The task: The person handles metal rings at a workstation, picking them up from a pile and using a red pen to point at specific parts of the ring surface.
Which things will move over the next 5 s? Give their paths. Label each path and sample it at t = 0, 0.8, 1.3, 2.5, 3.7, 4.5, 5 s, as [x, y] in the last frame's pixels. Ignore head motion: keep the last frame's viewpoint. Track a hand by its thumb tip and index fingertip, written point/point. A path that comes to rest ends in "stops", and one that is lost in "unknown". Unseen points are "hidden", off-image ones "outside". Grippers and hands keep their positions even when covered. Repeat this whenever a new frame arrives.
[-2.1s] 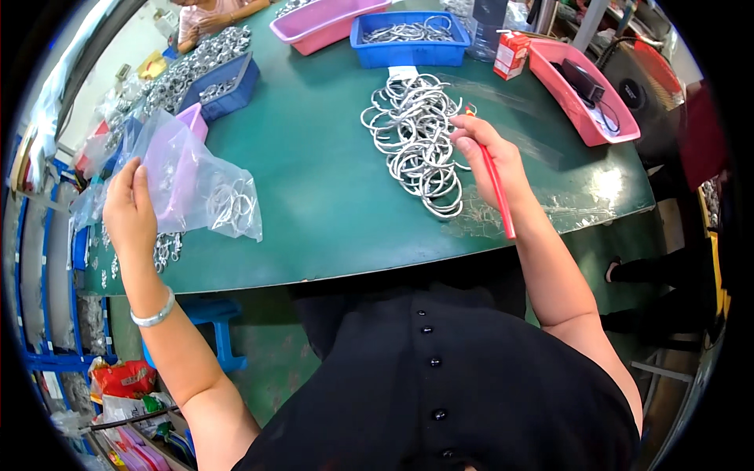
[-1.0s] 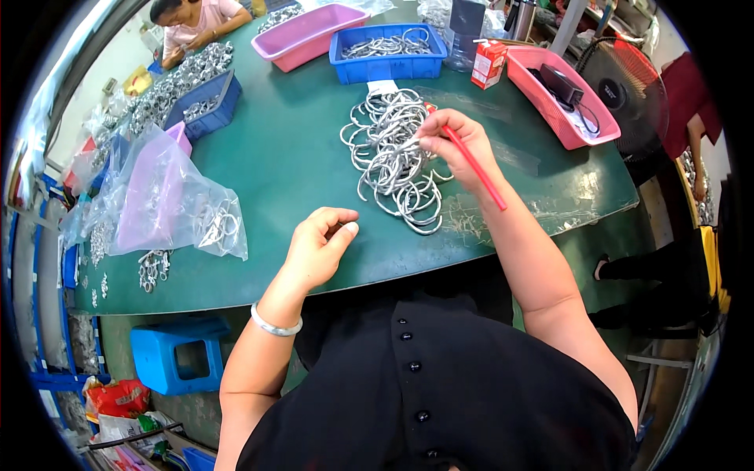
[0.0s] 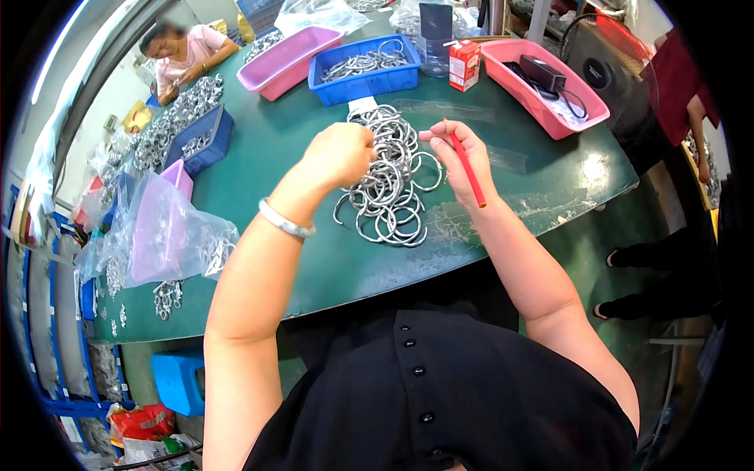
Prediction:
red marking pencil: [465, 164] [447, 218] [445, 229] [435, 253] [456, 237] [455, 228] [455, 225]
silver open metal ring: [376, 170] [354, 192] [358, 219] [355, 246] [369, 234] stops
left hand: [371, 151]/[366, 150] [324, 205]/[337, 206] [336, 233]/[350, 228] [348, 247]/[361, 237] [341, 243]/[355, 246] stops
right hand: [434, 140]/[433, 132] [398, 197]/[390, 191] [389, 214]/[386, 203] [382, 252]/[383, 226] [400, 234]/[400, 215] [400, 224]/[400, 208] [400, 224]/[399, 213]

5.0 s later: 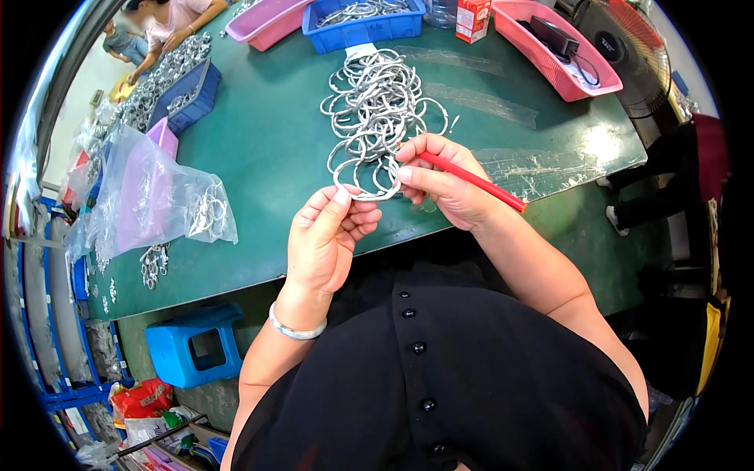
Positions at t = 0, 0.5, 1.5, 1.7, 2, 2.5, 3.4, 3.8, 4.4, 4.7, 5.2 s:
red marking pencil: [465, 175] [463, 177] [443, 219] [441, 223] [432, 230] [452, 201] [456, 196] [455, 201] [455, 207] [447, 210] [439, 191]
silver open metal ring: [366, 179] [365, 179] [358, 193] [357, 194] [356, 192] [367, 193] [320, 200] [321, 201] [330, 218] [335, 218] [353, 204]
right hand: [404, 171]/[403, 159] [403, 173]/[401, 161] [397, 204]/[394, 180] [394, 209]/[390, 186] [392, 212]/[384, 192] [402, 186]/[399, 159] [398, 182]/[396, 164] [398, 186]/[394, 171] [397, 192]/[393, 177] [386, 195]/[384, 181] [383, 191]/[382, 172]

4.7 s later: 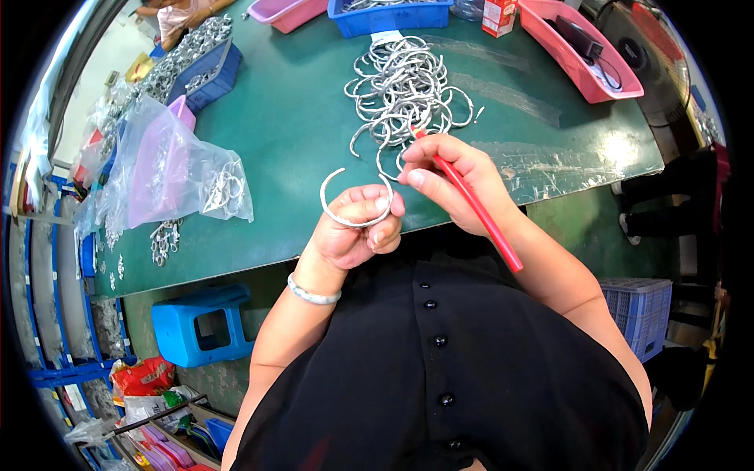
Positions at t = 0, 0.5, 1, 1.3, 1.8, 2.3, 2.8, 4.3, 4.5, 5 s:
red marking pencil: [471, 198] [464, 179] [474, 172] [475, 173] [473, 179] [473, 184] [476, 191] [476, 182] [474, 189] [471, 197]
silver open metal ring: [357, 199] [375, 187] [385, 177] [386, 178] [384, 176] [399, 188] [401, 190] [399, 183] stops
left hand: [380, 194]/[395, 208] [386, 195]/[406, 199] [382, 210]/[395, 195] [384, 206]/[396, 197] [381, 204]/[393, 193] [383, 208]/[386, 203] [379, 207]/[386, 196] [374, 211]/[366, 165] [372, 210]/[359, 163] [373, 207]/[367, 170]
right hand: [411, 179]/[410, 164] [408, 175]/[407, 156] [415, 165]/[417, 147] [416, 165]/[417, 147] [415, 169]/[415, 149] [419, 157]/[417, 147] [420, 175]/[422, 153] [427, 181]/[423, 148] [424, 185]/[420, 148] [424, 191]/[421, 149]

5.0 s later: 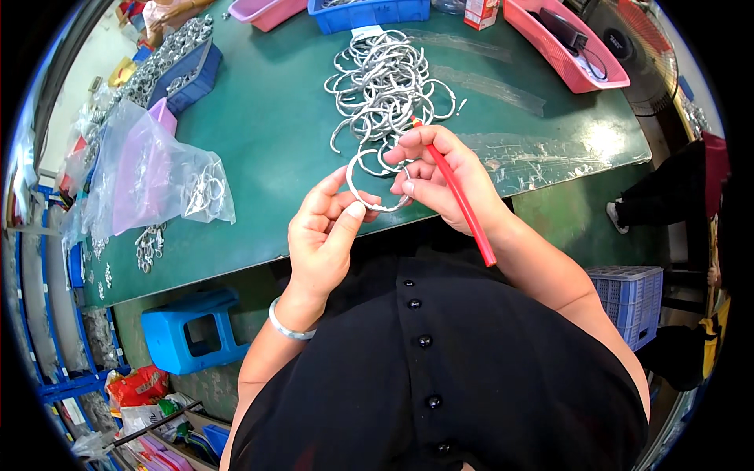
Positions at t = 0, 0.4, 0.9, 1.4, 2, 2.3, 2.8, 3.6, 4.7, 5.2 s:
red marking pencil: [456, 190] [451, 191] [484, 182] [472, 198] [470, 190] [470, 193] [485, 157] [475, 164] [485, 169] [490, 173]
left hand: [355, 203]/[348, 165] [342, 191]/[358, 192] [344, 190]/[358, 201] [347, 190]/[359, 200] [344, 188]/[356, 198] [346, 188]/[358, 198] [341, 187]/[354, 198] [338, 187]/[355, 197] [360, 208]/[359, 195] [359, 208]/[357, 194]
right hand: [407, 185]/[403, 142] [411, 180]/[392, 140] [414, 181]/[404, 176] [396, 205]/[414, 205] [398, 198]/[417, 197] [397, 202]/[414, 200] [438, 139]/[427, 147] [409, 167]/[406, 144] [424, 172]/[422, 138] unknown

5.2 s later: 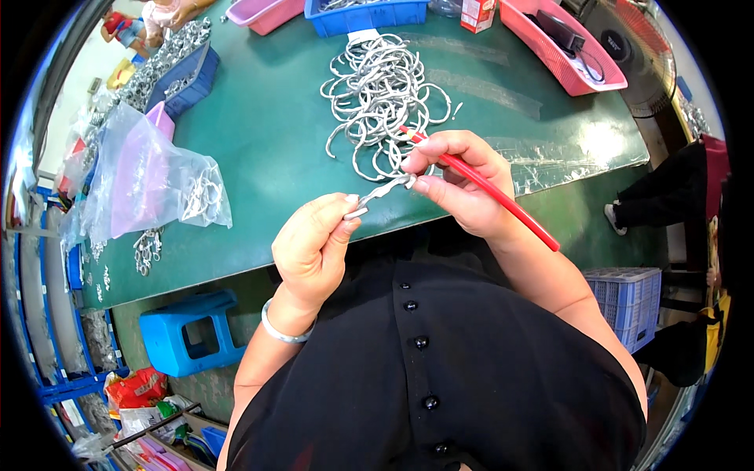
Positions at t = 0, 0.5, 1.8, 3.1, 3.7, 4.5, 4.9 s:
red marking pencil: [483, 179] [488, 184] [476, 200] [506, 151] [448, 181] [457, 183] [460, 181]
silver open metal ring: [381, 193] [366, 184] [369, 189] hidden hidden hidden hidden
left hand: [353, 214]/[351, 200] [333, 191]/[349, 197] [339, 193]/[352, 198] [93, 167]/[88, 157] [350, 132]/[349, 119] [392, 137]/[384, 134] [387, 150]/[377, 148]

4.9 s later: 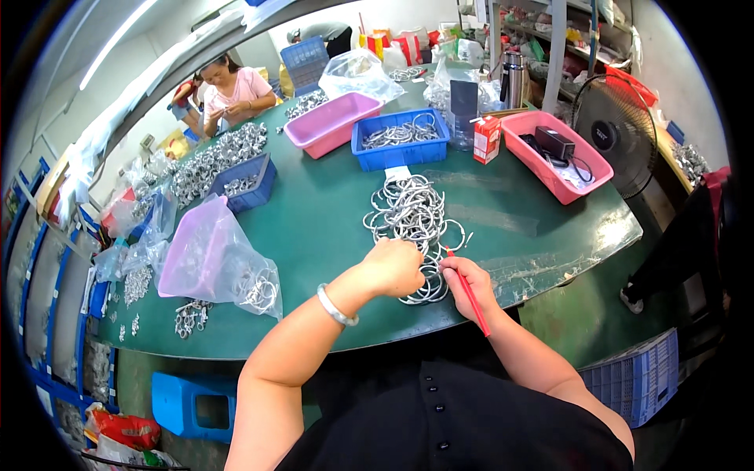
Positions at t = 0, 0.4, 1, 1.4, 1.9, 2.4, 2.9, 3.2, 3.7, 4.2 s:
red marking pencil: [469, 294] [469, 291] [485, 297] [475, 302] [476, 300] [475, 301] [473, 302] [472, 303] [477, 287] [482, 312]
silver open metal ring: hidden hidden [417, 284] [408, 299] [409, 302] [408, 302] [404, 303] [400, 303] [398, 311] [388, 328]
left hand: [413, 272]/[406, 271] [387, 247]/[385, 254] [405, 299]/[398, 278] [372, 302]/[387, 295] [381, 306]/[391, 305] [381, 306]/[390, 309] [383, 309]/[389, 306] [382, 308]/[388, 303] [383, 312]/[387, 301] [380, 309]/[383, 299]
right hand: [447, 272]/[444, 264] [446, 269]/[443, 258] [443, 280]/[449, 264] [434, 291]/[438, 278] [435, 287]/[437, 278] [434, 287]/[434, 279] [431, 290]/[432, 283] [438, 283]/[430, 275] [441, 295]/[437, 308] [436, 332]/[437, 334]

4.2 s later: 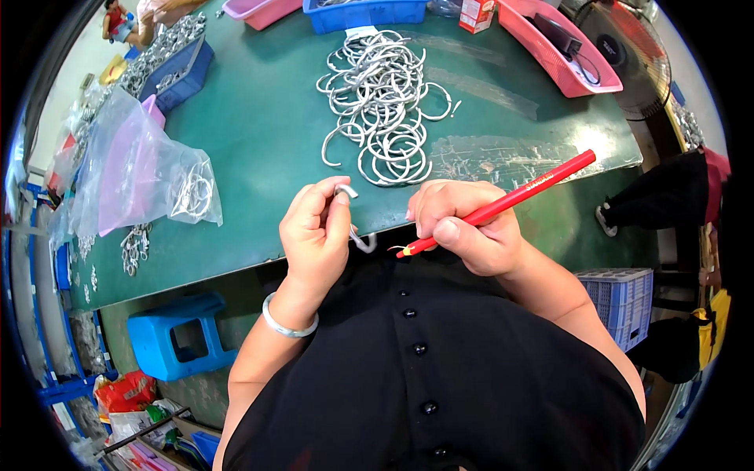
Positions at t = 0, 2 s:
red marking pencil: [497, 206] [463, 177]
silver open metal ring: [356, 221] [372, 208]
left hand: [344, 196]/[347, 181] [351, 195]/[361, 189]
right hand: [431, 232]/[429, 233] [387, 217]/[405, 219]

